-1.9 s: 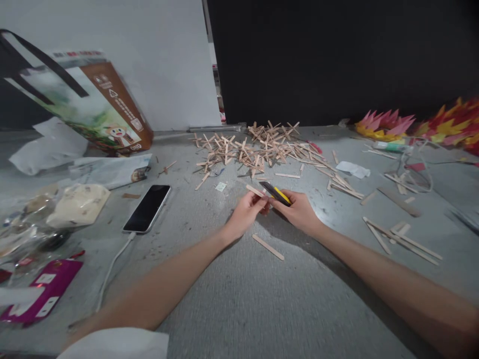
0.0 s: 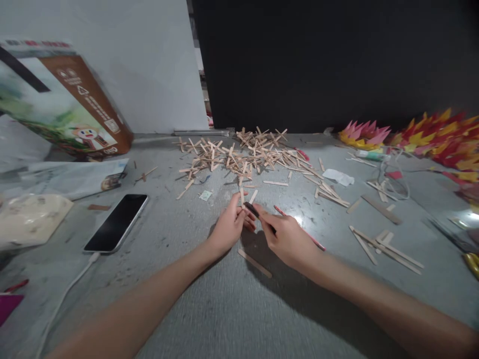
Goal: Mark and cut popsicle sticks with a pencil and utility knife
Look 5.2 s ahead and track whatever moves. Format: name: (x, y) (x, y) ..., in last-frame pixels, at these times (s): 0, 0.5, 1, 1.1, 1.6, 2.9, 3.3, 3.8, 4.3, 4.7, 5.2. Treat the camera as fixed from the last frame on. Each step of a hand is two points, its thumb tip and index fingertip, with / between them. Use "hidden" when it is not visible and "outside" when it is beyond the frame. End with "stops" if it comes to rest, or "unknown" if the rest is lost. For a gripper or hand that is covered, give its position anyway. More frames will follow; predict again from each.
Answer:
yellow and black utility knife: (258, 216) (259, 214) (255, 217) (255, 217) (254, 219) (255, 219) (256, 219) (281, 207) (302, 238) (284, 227) (272, 230)
wooden popsicle stick: (242, 199) (239, 200) (237, 203) (237, 203) (238, 205) (243, 208) (242, 206) (246, 202) (256, 235) stops
left hand: (251, 209)/(250, 197) (249, 209)/(240, 187) (250, 211)/(235, 183) (250, 211)/(231, 182) (250, 213)/(244, 194) (251, 217)/(253, 201) (251, 216)/(248, 189) (256, 207)/(247, 210) (251, 228)/(247, 230) (255, 224)/(253, 228) (254, 226)/(253, 229)
right hand: (264, 223)/(251, 206) (261, 217)/(249, 206) (261, 224)/(247, 208) (261, 224)/(247, 207) (263, 226)/(249, 209) (264, 230)/(254, 211) (270, 229)/(254, 210) (288, 217)/(278, 203) (312, 240)/(290, 228) (294, 232)/(275, 223) (280, 231)/(264, 225)

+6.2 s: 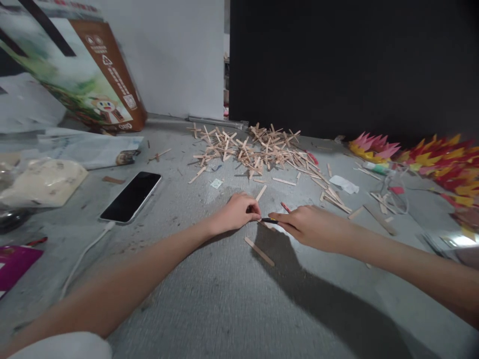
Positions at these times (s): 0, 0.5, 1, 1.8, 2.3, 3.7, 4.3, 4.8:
yellow and black utility knife: (275, 221) (271, 219) (275, 216) (298, 224) (284, 230) (284, 231) (284, 232) (279, 232)
wooden popsicle stick: (263, 223) (264, 224) (262, 222) (261, 222) (266, 205) (264, 208) (267, 210) (263, 211)
left hand: (260, 217)/(259, 219) (257, 208)/(260, 208) (232, 190)/(239, 183) (253, 219)/(257, 221) (273, 213)/(266, 204) (272, 216)/(266, 204) (270, 216)/(268, 205) (268, 218)/(270, 196)
right hand: (285, 222)/(272, 221) (282, 222)/(280, 227) (282, 217)/(274, 221) (295, 229)/(289, 207) (286, 236)/(274, 216) (285, 237)/(275, 215) (284, 241)/(276, 217) (280, 243)/(271, 218)

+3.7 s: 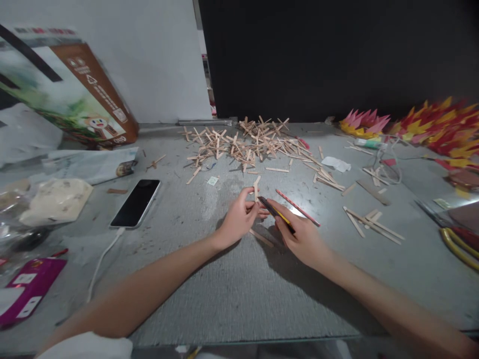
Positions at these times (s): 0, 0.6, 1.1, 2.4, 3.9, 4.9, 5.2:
yellow and black utility knife: (277, 214) (277, 215) (273, 216) (284, 205) (274, 199) (272, 198) (278, 201)
wooden popsicle stick: (256, 195) (259, 197) (255, 199) (260, 191) (257, 199) (258, 202) (259, 205)
left hand: (264, 202)/(259, 193) (263, 203)/(261, 193) (262, 205)/(262, 185) (258, 206)/(261, 196) (252, 198)/(254, 200) stops
right hand: (278, 220)/(267, 202) (278, 223)/(269, 203) (275, 225)/(264, 204) (287, 211)/(276, 194) (277, 200)/(262, 196) (269, 198)/(262, 201) (268, 202)/(262, 200)

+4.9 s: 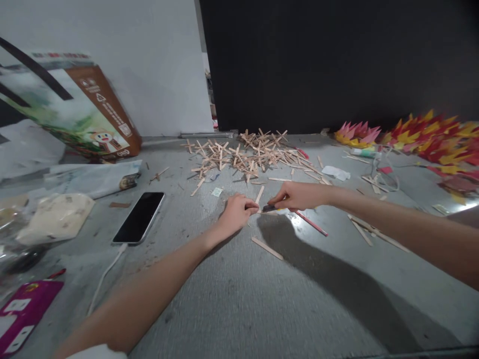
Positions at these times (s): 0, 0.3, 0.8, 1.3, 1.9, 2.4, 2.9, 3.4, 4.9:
yellow and black utility knife: (278, 207) (285, 211) (288, 215) (289, 192) (275, 212) (275, 213) (275, 216) (274, 217) (279, 215)
wooden popsicle stick: (264, 212) (266, 215) (263, 213) (259, 213) (255, 195) (256, 196) stops
left hand: (257, 209)/(259, 209) (256, 210)/(259, 210) (257, 210)/(260, 211) (258, 212)/(259, 215) (263, 202)/(255, 199) (261, 206)/(256, 201) (260, 207)/(259, 200) (261, 203)/(259, 203) (259, 204)/(261, 209)
right hand: (276, 208)/(269, 211) (275, 212)/(269, 210) (279, 209)/(275, 212) (285, 191)/(282, 195) (272, 218)/(264, 203) (272, 219)/(263, 204) (272, 221)/(264, 204) (272, 221)/(263, 204) (274, 218)/(266, 203)

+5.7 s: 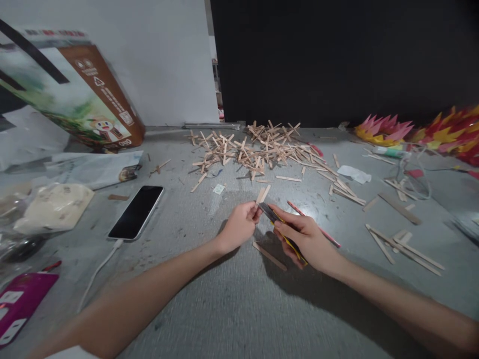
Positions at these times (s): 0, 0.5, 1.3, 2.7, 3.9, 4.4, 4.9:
yellow and black utility knife: (282, 229) (282, 229) (284, 230) (280, 221) (287, 212) (285, 212) (283, 214)
wooden popsicle stick: (259, 200) (260, 199) (259, 199) (275, 209) (271, 219) (269, 218) (263, 211)
left hand: (265, 204)/(256, 219) (266, 210)/(255, 219) (266, 209)/(257, 218) (273, 227)/(270, 241) (273, 225)/(275, 228) (281, 230)/(273, 224) (272, 220)/(266, 220)
right hand: (274, 224)/(267, 205) (275, 223)/(267, 204) (279, 222)/(266, 206) (280, 224)/(274, 216) (276, 213)/(276, 214) (274, 216)/(276, 221) (271, 224)/(273, 231)

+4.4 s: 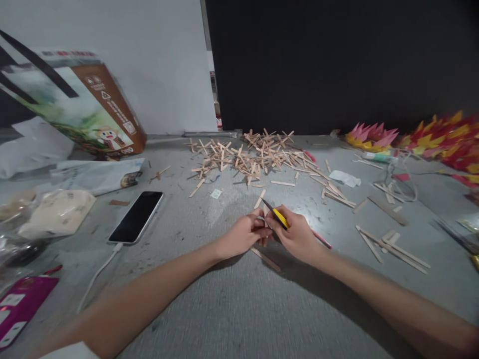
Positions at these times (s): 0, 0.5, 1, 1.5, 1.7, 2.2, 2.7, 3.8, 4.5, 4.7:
wooden popsicle stick: (263, 220) (257, 214) (252, 200) (253, 201) (254, 201) (254, 204) (256, 204) (256, 204) (258, 205) (260, 207)
left hand: (274, 232)/(267, 227) (266, 222)/(260, 222) (261, 207)/(251, 213) (259, 209)/(254, 214) (259, 210)/(255, 215) (259, 211)/(255, 218) (262, 212)/(256, 218) (263, 213)/(255, 218) (266, 215)/(258, 218) (266, 217)/(259, 218)
right hand: (268, 219)/(269, 223) (264, 226)/(267, 233) (275, 209)/(275, 203) (273, 219)/(265, 220) (273, 221)/(265, 220) (270, 223)/(262, 224) (273, 220)/(268, 228) (276, 219)/(271, 226) (285, 214)/(270, 209) (277, 215)/(269, 208)

